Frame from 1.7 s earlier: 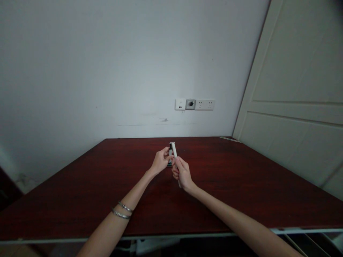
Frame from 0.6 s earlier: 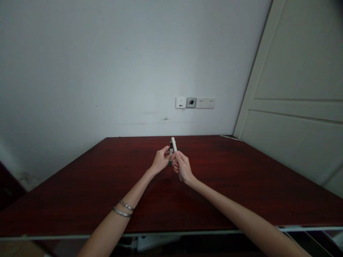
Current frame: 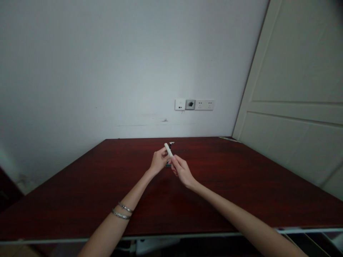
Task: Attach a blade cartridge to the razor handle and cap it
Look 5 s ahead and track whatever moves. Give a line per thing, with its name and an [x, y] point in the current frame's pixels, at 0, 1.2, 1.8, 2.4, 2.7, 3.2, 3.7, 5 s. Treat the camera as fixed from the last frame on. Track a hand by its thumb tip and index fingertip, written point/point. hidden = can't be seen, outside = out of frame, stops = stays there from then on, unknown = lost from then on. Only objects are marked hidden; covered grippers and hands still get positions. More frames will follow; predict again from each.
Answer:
black and silver razor handle: [170, 149] [166, 151] [167, 151] [169, 153] [169, 153] [168, 153] [169, 153] [166, 155]
white toothbrush-like brush: [174, 159] [175, 153] [181, 151] [186, 153] [181, 155] [177, 157] [179, 153] [181, 152]
right hand: [173, 158]/[170, 165] [176, 152]/[175, 159] [180, 151]/[179, 158] [184, 148]/[182, 143] [180, 151]/[176, 144] [178, 154]/[174, 146] [179, 153]/[175, 145] [183, 153]/[175, 150]

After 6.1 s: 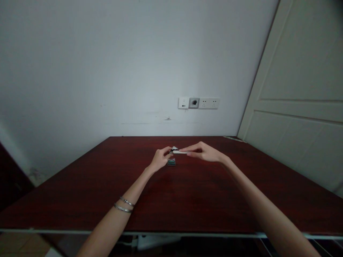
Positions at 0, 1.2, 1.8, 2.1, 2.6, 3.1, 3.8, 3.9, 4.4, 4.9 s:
white toothbrush-like brush: [186, 153] [183, 142] [186, 142] [185, 149] [179, 161] [178, 163] [177, 162] [178, 158] stops
right hand: [188, 153]/[179, 149] [183, 143]/[177, 138] [185, 142]/[180, 136] [184, 146]/[180, 140] [178, 153]/[175, 159] [176, 155]/[173, 161] [176, 156]/[173, 161] [177, 154]/[174, 160] [177, 151]/[175, 157] [176, 151]/[174, 157]

